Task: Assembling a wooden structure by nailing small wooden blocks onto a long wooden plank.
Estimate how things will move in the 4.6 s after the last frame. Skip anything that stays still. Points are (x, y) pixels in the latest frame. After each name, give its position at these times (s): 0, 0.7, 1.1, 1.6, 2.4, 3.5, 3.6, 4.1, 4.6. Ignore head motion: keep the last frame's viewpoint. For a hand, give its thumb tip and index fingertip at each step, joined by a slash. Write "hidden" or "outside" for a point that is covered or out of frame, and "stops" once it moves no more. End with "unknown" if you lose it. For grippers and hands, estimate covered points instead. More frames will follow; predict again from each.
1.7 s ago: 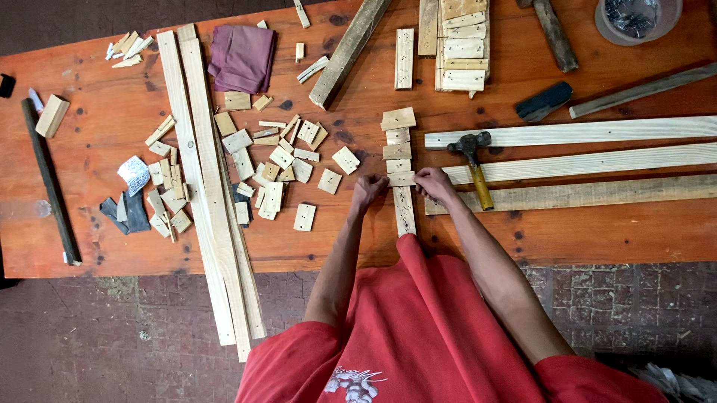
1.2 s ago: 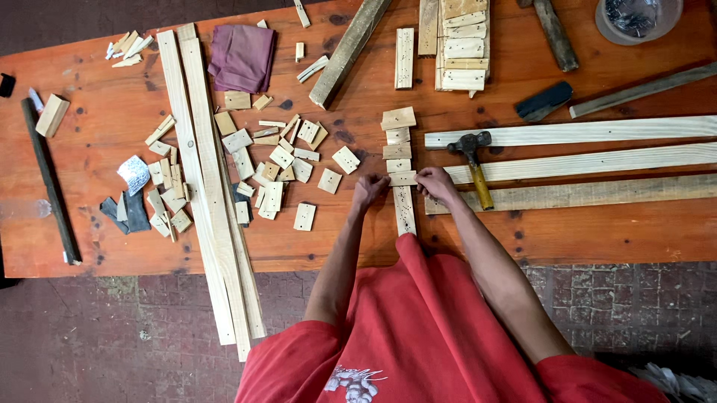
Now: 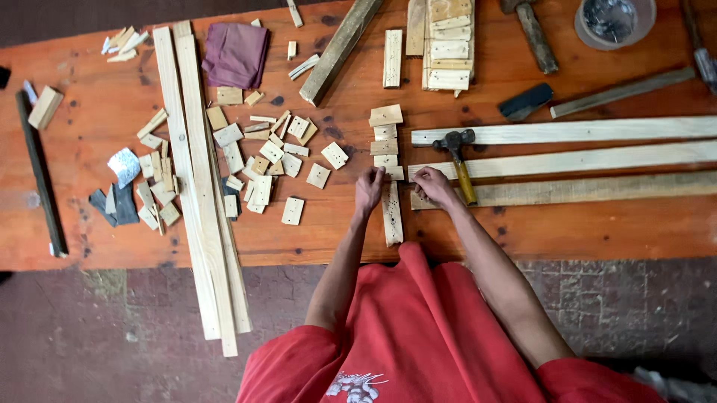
small metal nail: hidden hidden hidden hidden hidden (668, 35) (660, 45) (596, 89) (472, 152)
left hand: (381, 168)/(382, 177) (448, 162)/(447, 168) (549, 127)/(546, 135) (627, 76)/(616, 89) (620, 60)/(612, 73) (639, 49)/(634, 57) (642, 49)/(639, 54) (601, 89)/(596, 86) (471, 152)/(468, 150)
right hand: (414, 178)/(414, 180) (468, 167)/(466, 164) (572, 136)/(568, 136) (649, 74)/(645, 75) (635, 34)/(628, 35) (672, 36)/(674, 26) (666, 45)/(667, 34) (589, 99)/(592, 81) (478, 159)/(479, 152)

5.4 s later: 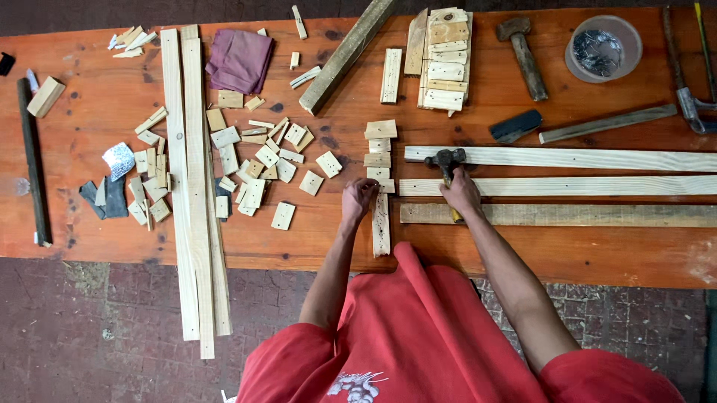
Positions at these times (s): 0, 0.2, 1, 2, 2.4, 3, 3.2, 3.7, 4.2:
ball-peen hammer with yellow handle: (450, 180) (450, 180) (449, 180) (431, 171) (394, 188) stops
right hand: (440, 186)/(451, 176) (440, 187)/(451, 175) (439, 187)/(451, 175) (429, 176)/(435, 174) (398, 190)/(404, 202) (394, 187)/(403, 197) (396, 184)/(405, 194) (396, 191)/(405, 197) (395, 192)/(405, 200)

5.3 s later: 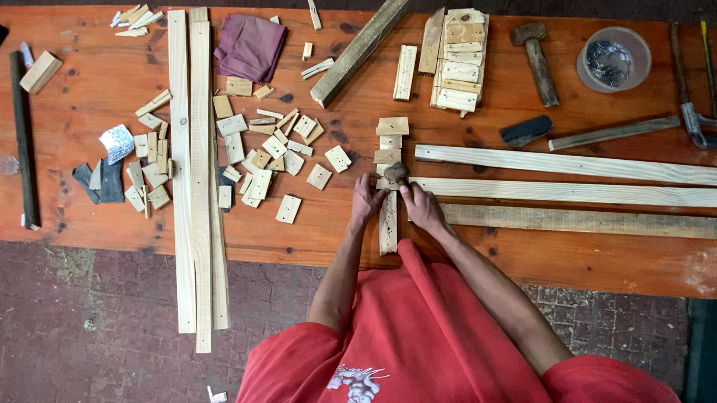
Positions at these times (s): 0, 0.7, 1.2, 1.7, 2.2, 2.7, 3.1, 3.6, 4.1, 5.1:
ball-peen hammer with yellow handle: (403, 184) (410, 176) (404, 186) (402, 188) (401, 185) (398, 190) (403, 184) (401, 185) (409, 189) (435, 203)
right hand: (402, 185)/(406, 194) (407, 180)/(410, 191) (401, 190)/(406, 204) (399, 189)/(407, 201) (399, 188)/(404, 202) (397, 190)/(403, 202) (398, 190)/(404, 203) (398, 187)/(402, 200) (407, 190)/(410, 204) (428, 211)/(436, 209)

